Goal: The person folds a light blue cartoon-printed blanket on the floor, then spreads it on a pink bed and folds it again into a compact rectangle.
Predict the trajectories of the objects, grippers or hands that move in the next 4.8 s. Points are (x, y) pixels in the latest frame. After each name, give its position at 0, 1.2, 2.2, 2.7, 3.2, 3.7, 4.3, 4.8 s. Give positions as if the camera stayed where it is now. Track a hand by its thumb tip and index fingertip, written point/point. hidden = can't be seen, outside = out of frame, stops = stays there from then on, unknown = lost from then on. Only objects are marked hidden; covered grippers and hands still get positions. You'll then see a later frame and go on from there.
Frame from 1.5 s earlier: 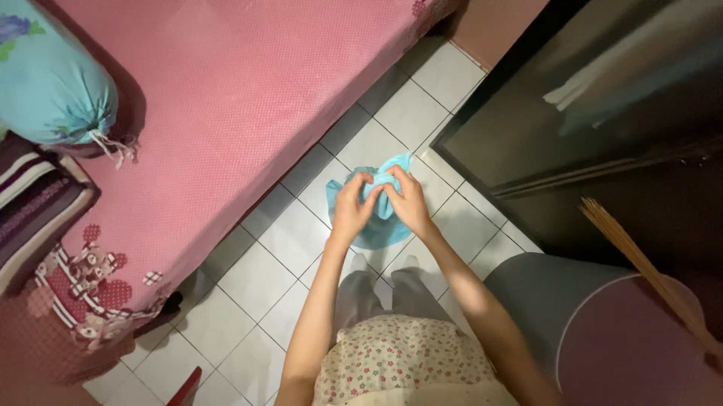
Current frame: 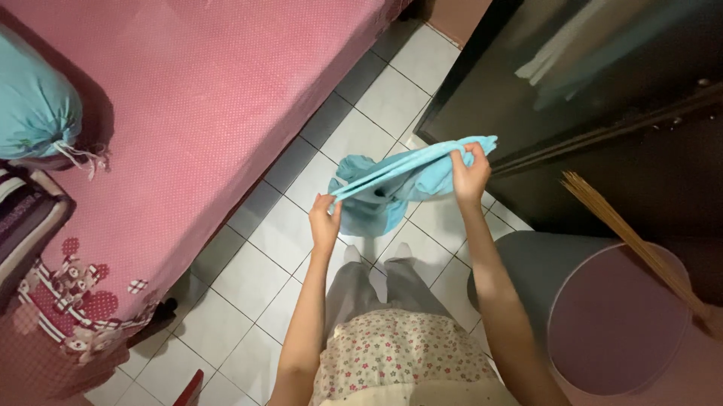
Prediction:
light blue cartoon blanket: (390, 186) (373, 190) (371, 181) (382, 174) (376, 160) (375, 172) (361, 186) (365, 190)
left hand: (341, 201)/(339, 200) (380, 176)/(371, 172) (375, 180)/(371, 176) (372, 215)/(368, 210) (309, 166)/(298, 170) (317, 174)/(300, 162) (371, 185)/(368, 162) (377, 192)/(365, 180)
right hand: (455, 153)/(459, 151) (385, 181)/(374, 170) (384, 179)/(375, 168) (414, 157)/(413, 142) (448, 133)/(453, 118) (439, 137)/(445, 123) (371, 164)/(368, 164) (375, 174)/(370, 173)

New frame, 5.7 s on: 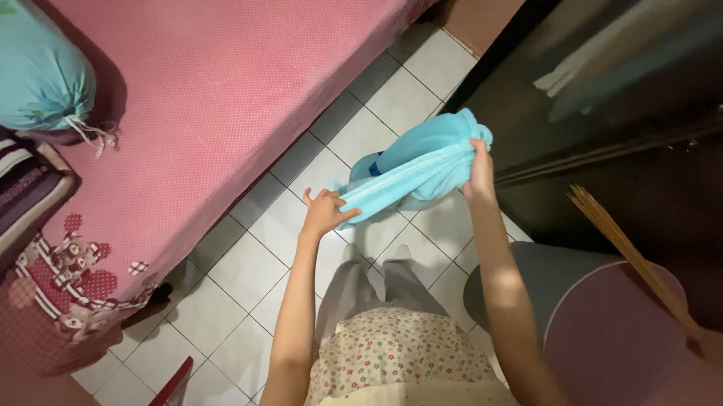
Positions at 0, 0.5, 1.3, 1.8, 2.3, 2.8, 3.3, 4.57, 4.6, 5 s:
light blue cartoon blanket: (412, 169) (408, 173) (393, 174) (374, 176) (363, 180) (354, 200) (376, 180) (360, 190) (359, 190) (360, 181)
left hand: (359, 213)/(348, 212) (308, 191)/(297, 195) (369, 187)/(359, 159) (347, 172)/(344, 157) (304, 187)/(277, 172) (258, 174)/(262, 190) (305, 192)/(297, 181) (321, 178)/(322, 181) (321, 178)/(322, 181) (332, 196)/(327, 176)
right hand: (463, 133)/(464, 139) (489, 135)/(491, 141) (422, 147)/(420, 147) (389, 164)/(401, 155) (425, 175)/(444, 139) (441, 218)/(459, 178) (450, 165)/(448, 152) (410, 187)/(410, 175) (413, 181)/(412, 177) (409, 150)/(395, 166)

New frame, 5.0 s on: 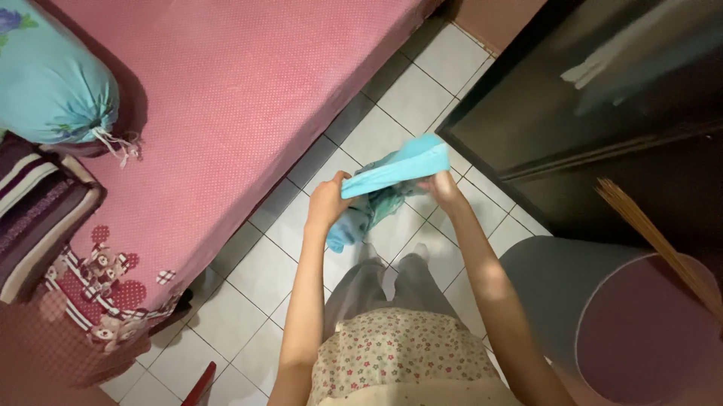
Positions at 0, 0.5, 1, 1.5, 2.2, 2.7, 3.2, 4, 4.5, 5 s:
light blue cartoon blanket: (384, 184) (373, 182) (382, 179) (376, 180) (378, 179) (373, 178) (362, 180) (351, 188) (344, 187) (362, 199)
left hand: (356, 199)/(350, 179) (326, 190)/(333, 184) (344, 212)/(326, 219) (369, 149)/(363, 137) (352, 131)/(348, 124) (361, 141)/(358, 133) (314, 138)/(308, 131) (273, 160)/(267, 158) (220, 188)/(216, 188) (376, 163)/(377, 142)
right hand: (434, 151)/(417, 167) (423, 137)/(422, 122) (400, 135)/(405, 138) (396, 159)/(385, 145) (385, 161)/(385, 142) (368, 168)/(371, 154) (381, 189)/(387, 187) (392, 193)/(393, 187) (405, 152)/(397, 138) (370, 152)/(376, 144)

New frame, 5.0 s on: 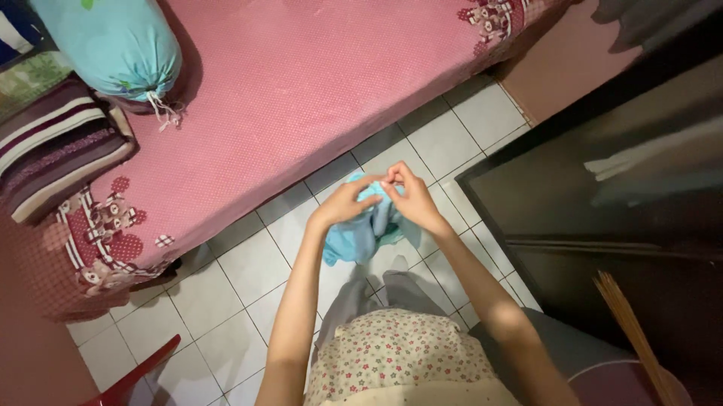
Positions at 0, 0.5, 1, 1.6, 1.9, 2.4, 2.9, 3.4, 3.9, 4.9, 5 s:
light blue cartoon blanket: (361, 226) (362, 219) (357, 211) (351, 213) (349, 216) (345, 214) (347, 212) (364, 224) (358, 211) (345, 208) (354, 209)
left hand: (384, 197)/(391, 178) (371, 191)/(378, 179) (351, 184)/(358, 171) (343, 188)/(348, 179) (344, 196)/(349, 186) (322, 190)/(323, 175) (270, 181)/(267, 177) (374, 201)/(381, 189) (363, 189)/(372, 179) (254, 175)/(254, 173) (258, 177)/(257, 174)
right hand: (382, 184)/(389, 179) (378, 200)/(391, 189) (371, 219)/(378, 214) (365, 211)/(373, 210) (354, 202)/(359, 195) (380, 218)/(384, 214) (415, 199)/(418, 191) (380, 203)/(378, 192) (382, 213)/(380, 203) (418, 206)/(422, 187) (426, 198)/(425, 194)

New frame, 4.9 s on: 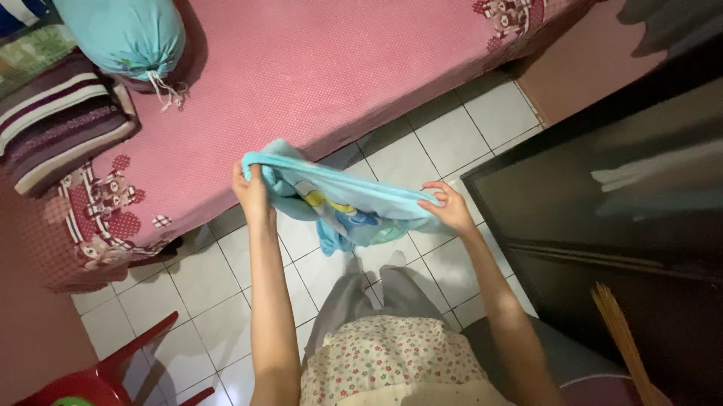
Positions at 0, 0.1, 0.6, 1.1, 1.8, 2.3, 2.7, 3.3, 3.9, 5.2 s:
light blue cartoon blanket: (345, 201) (353, 202) (376, 209) (375, 205) (365, 206) (364, 204) (372, 201) (379, 201) (376, 207) (375, 121)
left hand: (255, 161)/(255, 159) (259, 163)/(258, 161) (381, 197)/(385, 183) (370, 181)/(374, 170) (335, 165)/(337, 158) (306, 168)/(307, 166) (302, 169)/(302, 168) (347, 170)/(346, 168) (359, 169)/(361, 161) (224, 98)/(223, 100)
right hand: (419, 204)/(424, 185) (427, 196)/(427, 191) (388, 192)/(385, 184) (401, 203)/(398, 192) (413, 228)/(414, 225) (445, 214)/(444, 209) (464, 193)/(474, 164) (414, 188)/(425, 160) (404, 183)/(402, 172) (529, 36)/(508, 30)

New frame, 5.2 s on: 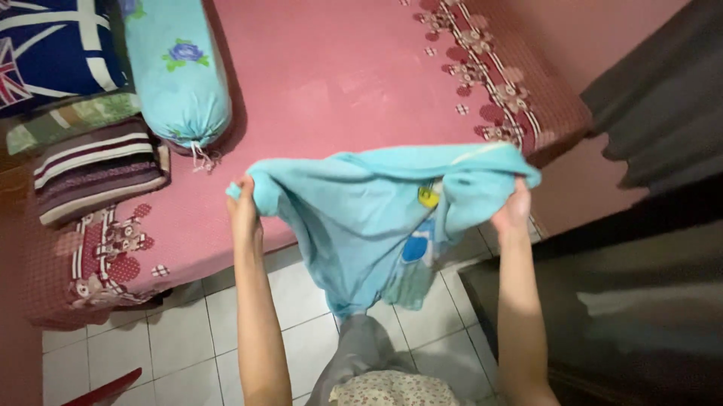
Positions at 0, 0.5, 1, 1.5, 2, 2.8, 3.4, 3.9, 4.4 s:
light blue cartoon blanket: (378, 214) (357, 137) (351, 124) (358, 124) (365, 146) (432, 154) (423, 187) (456, 183) (448, 179)
left hand: (251, 175)/(250, 176) (236, 100)/(235, 102) (343, 90)/(331, 67) (386, 76)/(391, 66) (388, 85)/(383, 72) (432, 96)/(426, 86) (453, 167)/(447, 141) (507, 126)/(504, 124) (514, 200)/(525, 198)
right hand: (516, 167)/(499, 159) (471, 71)/(457, 67) (420, 89)/(420, 92) (402, 70)/(407, 80) (463, 182)/(478, 185) (562, 114)/(579, 104) (513, 154)/(536, 134) (540, 186)/(544, 194) (536, 216)/(531, 228)

